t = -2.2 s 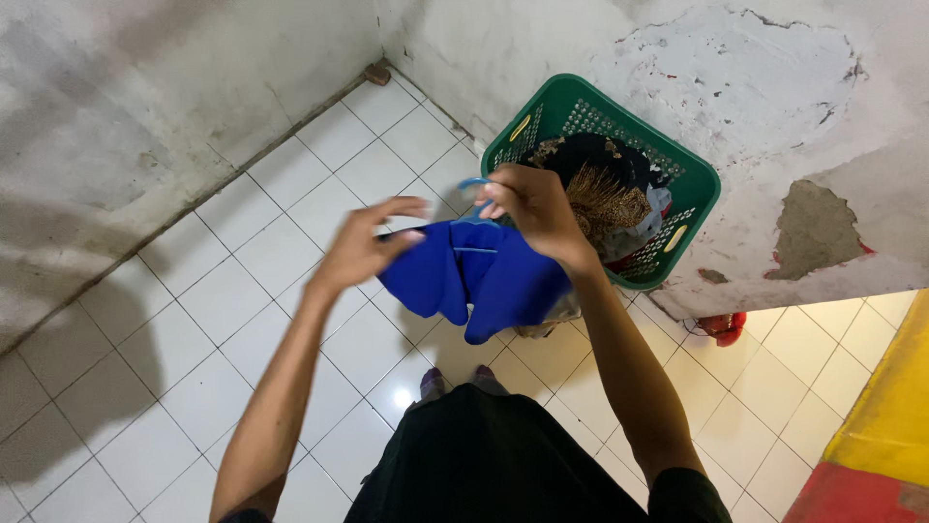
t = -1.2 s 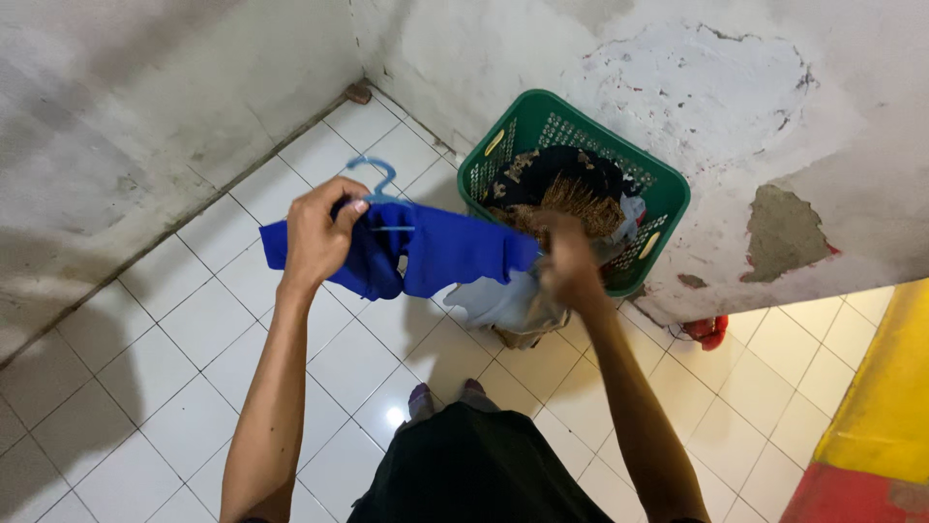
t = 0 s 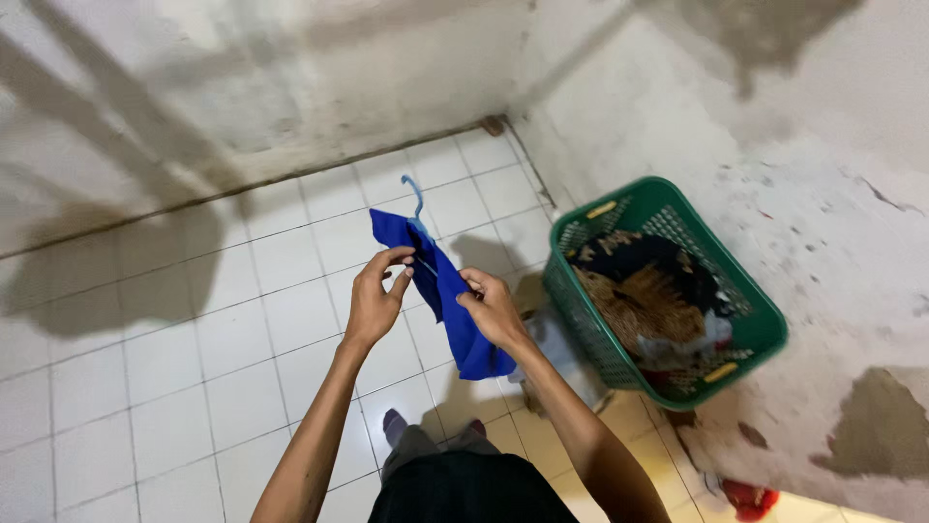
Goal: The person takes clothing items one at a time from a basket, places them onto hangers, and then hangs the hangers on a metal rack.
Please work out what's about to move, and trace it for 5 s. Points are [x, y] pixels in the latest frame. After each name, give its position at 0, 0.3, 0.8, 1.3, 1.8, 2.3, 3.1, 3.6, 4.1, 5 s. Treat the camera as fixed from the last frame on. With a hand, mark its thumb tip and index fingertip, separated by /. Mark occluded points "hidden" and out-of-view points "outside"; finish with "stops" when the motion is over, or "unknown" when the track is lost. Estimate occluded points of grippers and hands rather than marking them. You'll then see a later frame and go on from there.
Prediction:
royal blue shirt: [447, 295] [377, 289] [261, 328] [232, 371] [224, 370] [73, 363] outside outside outside outside
blue plastic hanger: [420, 228] [339, 231] [255, 239] [256, 277] [185, 300] [50, 247] outside outside outside hidden
left hand: [413, 269]/[411, 246] [343, 273]/[345, 257] [249, 282]/[259, 264] [261, 301]/[268, 305] [195, 336]/[212, 327] [61, 295]/[80, 273] outside outside outside outside
right hand: [458, 295]/[450, 285] [388, 300]/[376, 283] [270, 311]/[267, 291] [231, 339]/[241, 337] [181, 379]/[193, 369] [49, 342]/[58, 312] outside outside outside outside

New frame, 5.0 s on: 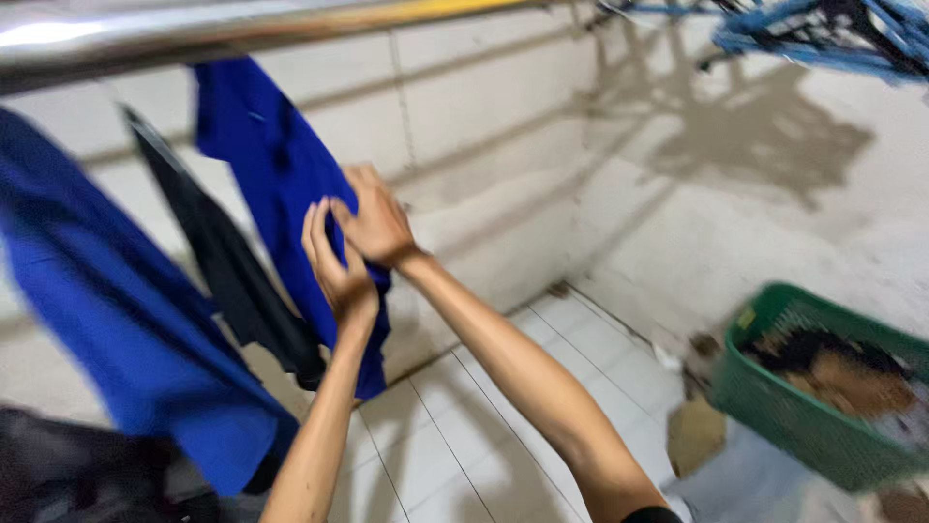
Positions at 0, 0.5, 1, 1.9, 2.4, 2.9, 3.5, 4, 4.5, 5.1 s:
left hand: [345, 236]/[322, 203] [561, 437]/[560, 418] outside outside outside outside outside outside outside outside
right hand: [335, 199]/[335, 172] [559, 433]/[559, 412] outside outside outside outside outside outside outside outside

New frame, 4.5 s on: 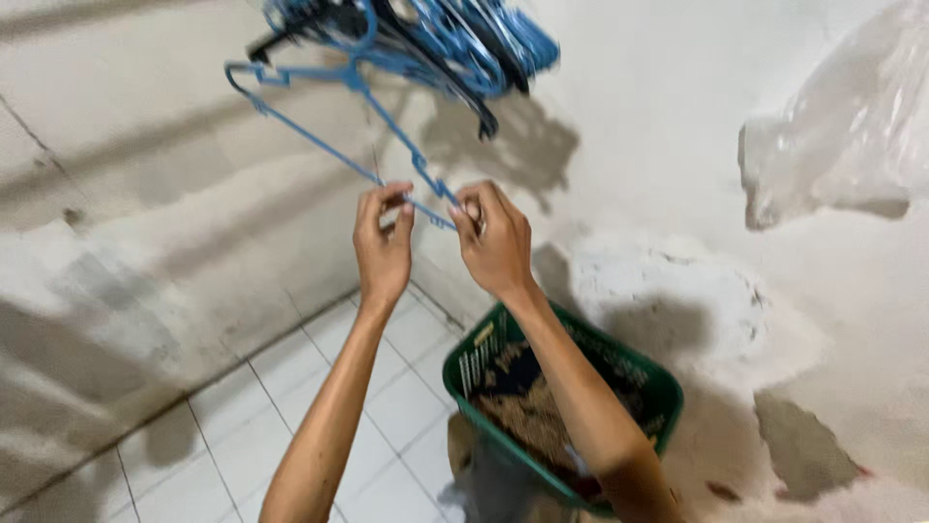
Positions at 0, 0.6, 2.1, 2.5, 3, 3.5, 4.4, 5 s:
blue plastic hanger: [353, 116] [529, 317] [588, 405] [608, 383] [547, 416] [596, 342] outside [430, 443]
navy and brown patterned garment: [530, 404] [530, 404] [542, 355] [557, 349] [535, 355] [541, 354] [406, 444] [357, 517]
left hand: [411, 206]/[410, 187] [534, 366]/[537, 357] [548, 395]/[546, 384] [580, 364]/[586, 355] [559, 337]/[571, 321] [518, 379]/[526, 333] [383, 398]/[406, 364] outside/[358, 478]
right hand: [452, 207]/[463, 201] [545, 386]/[556, 383] [589, 418]/[583, 415] [577, 382]/[597, 375] [548, 373]/[556, 358] [573, 328]/[579, 325] [453, 463]/[469, 429] [405, 470]/[415, 443]

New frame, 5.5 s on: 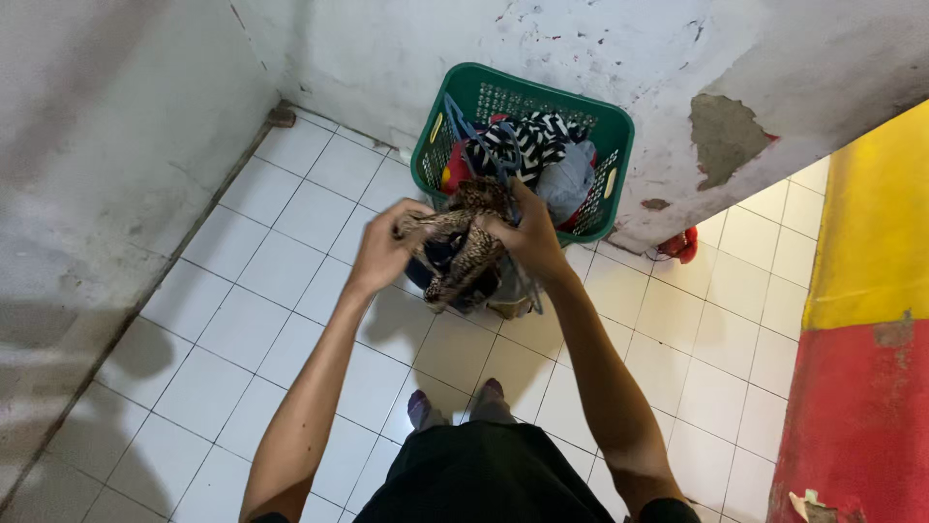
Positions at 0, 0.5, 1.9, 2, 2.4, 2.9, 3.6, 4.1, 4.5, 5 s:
blue plastic hanger: [493, 182] [496, 181] [546, 217] [548, 215] [519, 212] [501, 230] [485, 218] [494, 214] [489, 209] [517, 175]
navy and brown patterned garment: [459, 250] [467, 254] [452, 264] [441, 258] [426, 261] [413, 266] [424, 266] [423, 270] [422, 284] [414, 290]
left hand: [428, 231]/[432, 208] [465, 250]/[449, 218] [396, 155]/[391, 139] [396, 160]/[392, 136] [402, 163]/[405, 139] [383, 170]/[370, 126] [412, 202]/[402, 153] [397, 204]/[405, 180] [448, 191]/[435, 197] [440, 173]/[431, 177]
right hand: [481, 219]/[483, 184] [465, 214]/[483, 185] [545, 208]/[555, 219] [560, 201]/[562, 216] [555, 221]/[551, 231] [543, 230]/[542, 241] [502, 214]/[505, 226] [515, 210]/[521, 228] [518, 189]/[531, 188] [460, 285]/[461, 272]

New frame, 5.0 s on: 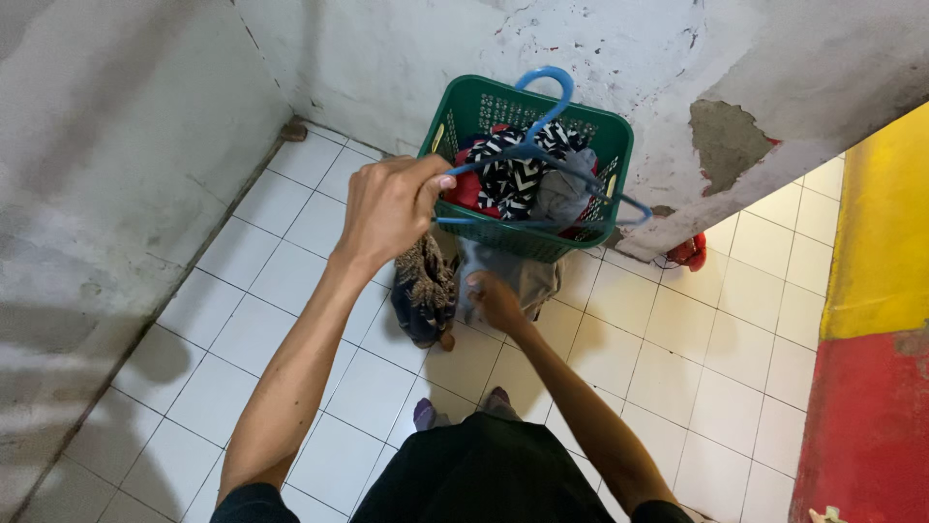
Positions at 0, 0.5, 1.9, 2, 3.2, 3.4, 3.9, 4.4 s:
blue plastic hanger: [525, 177] [472, 202] [435, 194] [437, 198] [430, 207] [432, 203] [435, 198] [442, 207]
navy and brown patterned garment: [424, 288] [438, 289] [438, 284] [438, 283] [439, 278] [439, 273] [442, 270] [437, 278]
left hand: [451, 175]/[442, 179] [402, 194]/[403, 193] [366, 192]/[371, 195] [369, 194]/[372, 197] [364, 201]/[367, 203] [368, 203]/[371, 206] [373, 199]/[381, 205] [380, 195]/[387, 202]
right hand: [470, 292]/[471, 279] [504, 264]/[504, 274] [530, 241]/[537, 247] [529, 239]/[535, 241] [546, 200]/[545, 189] [537, 201]/[537, 189] [524, 204]/[520, 183] [504, 224]/[509, 212]

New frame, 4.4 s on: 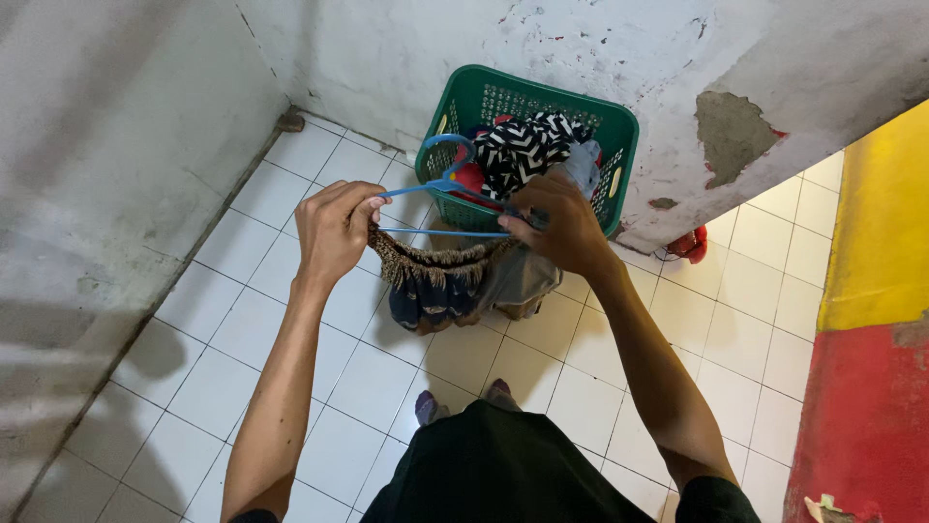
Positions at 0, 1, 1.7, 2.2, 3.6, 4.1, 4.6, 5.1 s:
blue plastic hanger: [443, 203] [442, 161] [436, 163] [438, 172] [432, 185] [442, 197] [457, 206] [456, 201]
navy and brown patterned garment: [438, 276] [444, 252] [443, 260] [459, 267] [444, 266] [449, 280] [459, 289] [465, 282]
left hand: [378, 192]/[386, 198] [507, 262]/[503, 239] [506, 237]/[506, 230] [474, 219]/[477, 224] [459, 199]/[461, 216] [466, 208]/[464, 223] [481, 217]/[479, 230] [474, 210]/[476, 222]
right hand: [506, 220]/[512, 207] [486, 184]/[484, 197] [482, 187]/[477, 195] [473, 197]/[467, 202] [485, 255]/[480, 242] [485, 263]/[484, 262] [490, 250]/[491, 256] [485, 236]/[480, 227]

